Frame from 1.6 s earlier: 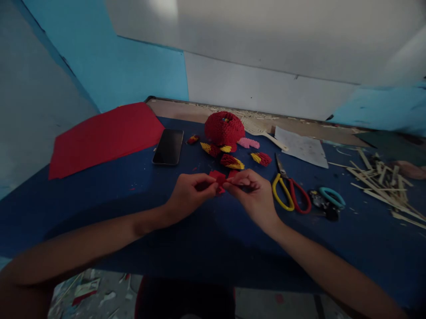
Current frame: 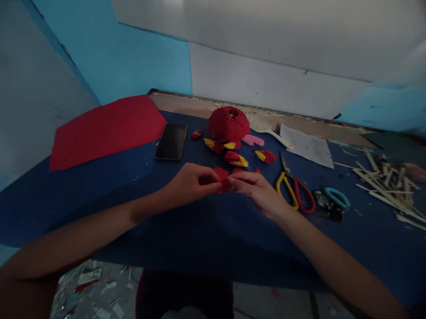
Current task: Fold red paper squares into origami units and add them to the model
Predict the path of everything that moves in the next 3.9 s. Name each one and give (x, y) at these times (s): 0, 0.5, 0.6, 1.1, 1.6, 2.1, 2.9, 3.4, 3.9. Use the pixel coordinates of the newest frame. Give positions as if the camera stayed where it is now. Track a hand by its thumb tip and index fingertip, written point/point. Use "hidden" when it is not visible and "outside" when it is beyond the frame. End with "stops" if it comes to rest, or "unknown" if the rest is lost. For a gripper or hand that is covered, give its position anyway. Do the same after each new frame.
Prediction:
small red paper square folded into a unit: (225, 183) (225, 182) (224, 182) (224, 182) (224, 183) (224, 186) (224, 191) (221, 192) (223, 189)
left hand: (224, 186)/(222, 187) (223, 183)/(221, 189) (222, 182)/(221, 189) (222, 184)/(224, 189) (221, 189)/(222, 192) (220, 190)/(216, 191) (221, 195)/(217, 201) (216, 192)/(216, 196) (219, 195)/(222, 196)
right hand: (227, 181)/(226, 183) (225, 189)/(225, 178) (225, 190)/(225, 177) (226, 191)/(226, 177) (228, 183)/(224, 187) (226, 190)/(223, 188) (230, 191)/(224, 192) (225, 192)/(222, 191) (228, 191)/(223, 192)

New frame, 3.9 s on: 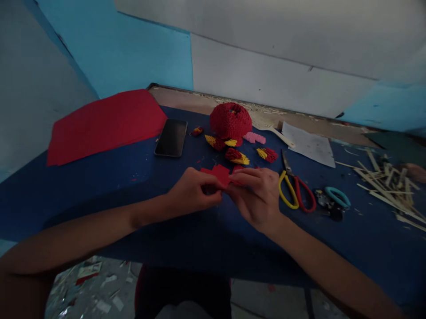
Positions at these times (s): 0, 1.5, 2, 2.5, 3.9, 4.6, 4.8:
left hand: (220, 193)/(223, 193) (220, 188)/(226, 188) (224, 180)/(225, 182) (225, 183)/(227, 186) (221, 184)/(224, 187) (224, 180)/(223, 189) (228, 184)/(222, 195)
right hand: (230, 189)/(224, 190) (232, 186)/(228, 184) (231, 178)/(231, 174) (232, 181)/(229, 180) (232, 184)/(227, 181) (230, 188)/(226, 182) (231, 190)/(228, 184)

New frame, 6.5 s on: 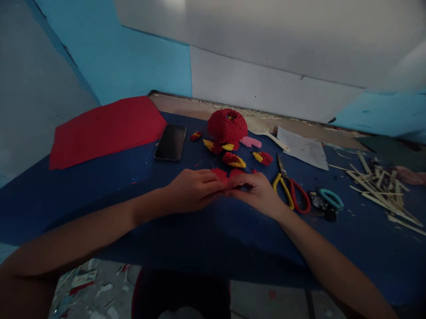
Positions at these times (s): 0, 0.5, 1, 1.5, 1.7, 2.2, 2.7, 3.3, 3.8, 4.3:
small red paper square folded into a unit: (226, 187) (224, 188) (253, 178) stops
small red paper square: hidden hidden (212, 186) (212, 192) (220, 183) (217, 179) (224, 181) (227, 183) (229, 184) (225, 187)
left hand: (220, 195)/(222, 191) (221, 191)/(217, 194) (218, 193)/(215, 179) (213, 197)/(210, 196) (218, 187)/(215, 186) (222, 193)/(223, 171) (223, 190)/(227, 184) (224, 190)/(229, 187) (226, 186)/(223, 191) (224, 186)/(224, 190)
right hand: (226, 194)/(227, 193) (225, 193)/(223, 193) (254, 176)/(254, 177) (263, 157)/(263, 159) (237, 187)/(233, 173) (232, 190)/(226, 186) (228, 183)/(227, 182) (229, 181)/(231, 183) (231, 186)/(228, 173) (234, 191)/(227, 186)

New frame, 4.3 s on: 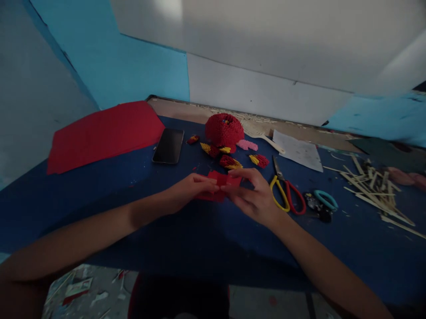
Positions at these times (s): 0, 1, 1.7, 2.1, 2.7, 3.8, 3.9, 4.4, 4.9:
small red paper square: (220, 190) (222, 188) (222, 190) (223, 191) (224, 201) (220, 190) (223, 185) (221, 187) (217, 188)
left hand: (220, 188)/(220, 192) (216, 193)/(221, 192) (218, 195)/(222, 194) (218, 197)/(222, 196) (218, 204)/(220, 205) (220, 193)/(216, 198) (221, 189)/(217, 195) (214, 191)/(216, 198) (215, 187)/(218, 195)
right hand: (229, 193)/(222, 188) (223, 194)/(223, 190) (226, 194)/(224, 193) (225, 197)/(225, 193) (224, 201)/(228, 203) (223, 194)/(221, 189) (227, 191)/(228, 184) (227, 191)/(224, 184) (230, 193)/(218, 194)

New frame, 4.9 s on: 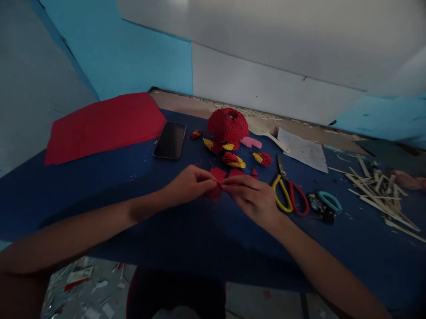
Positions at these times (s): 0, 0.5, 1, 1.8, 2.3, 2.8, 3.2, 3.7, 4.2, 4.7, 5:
small red paper square: (220, 185) (222, 184) (220, 195) (223, 182) (220, 184) (223, 184) (222, 185) (222, 187) (223, 185) (228, 185) (225, 178)
left hand: (217, 185)/(220, 192) (219, 186)/(219, 193) (216, 201)/(217, 208) (221, 179)/(222, 187) (219, 183)/(221, 190) (221, 184)/(221, 190) (219, 185)/(220, 192) (220, 189)/(222, 192) (221, 190)/(220, 195) (226, 187)/(223, 193) (222, 179)/(221, 183)
right hand: (233, 191)/(221, 192) (227, 191)/(224, 185) (228, 196)/(225, 193) (233, 188)/(226, 187) (224, 199)/(220, 189) (229, 190)/(223, 187) (226, 184)/(225, 186) (226, 184)/(234, 182) (226, 185)/(222, 183) (234, 189)/(228, 183) (232, 184)/(230, 176)

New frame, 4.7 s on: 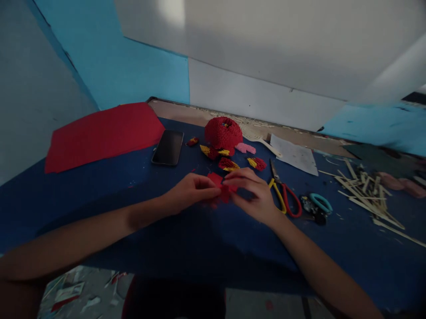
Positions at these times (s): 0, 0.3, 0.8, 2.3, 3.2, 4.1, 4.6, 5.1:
small red paper square: (224, 189) (221, 183) (221, 188) (219, 192) (215, 186) (218, 191) (222, 186) (221, 191)
left hand: (222, 190)/(219, 197) (218, 183)/(217, 187) (217, 192)/(218, 195) (214, 194)/(215, 197) (212, 185)/(219, 190) (216, 196)/(217, 200) (218, 190)/(220, 194) (218, 194)/(220, 197)
right hand: (229, 193)/(224, 187) (227, 188)/(226, 180) (226, 189)/(224, 188) (222, 196)/(229, 185) (223, 203)/(213, 196) (223, 192)/(222, 184) (225, 186)/(223, 183) (224, 194)/(221, 193)

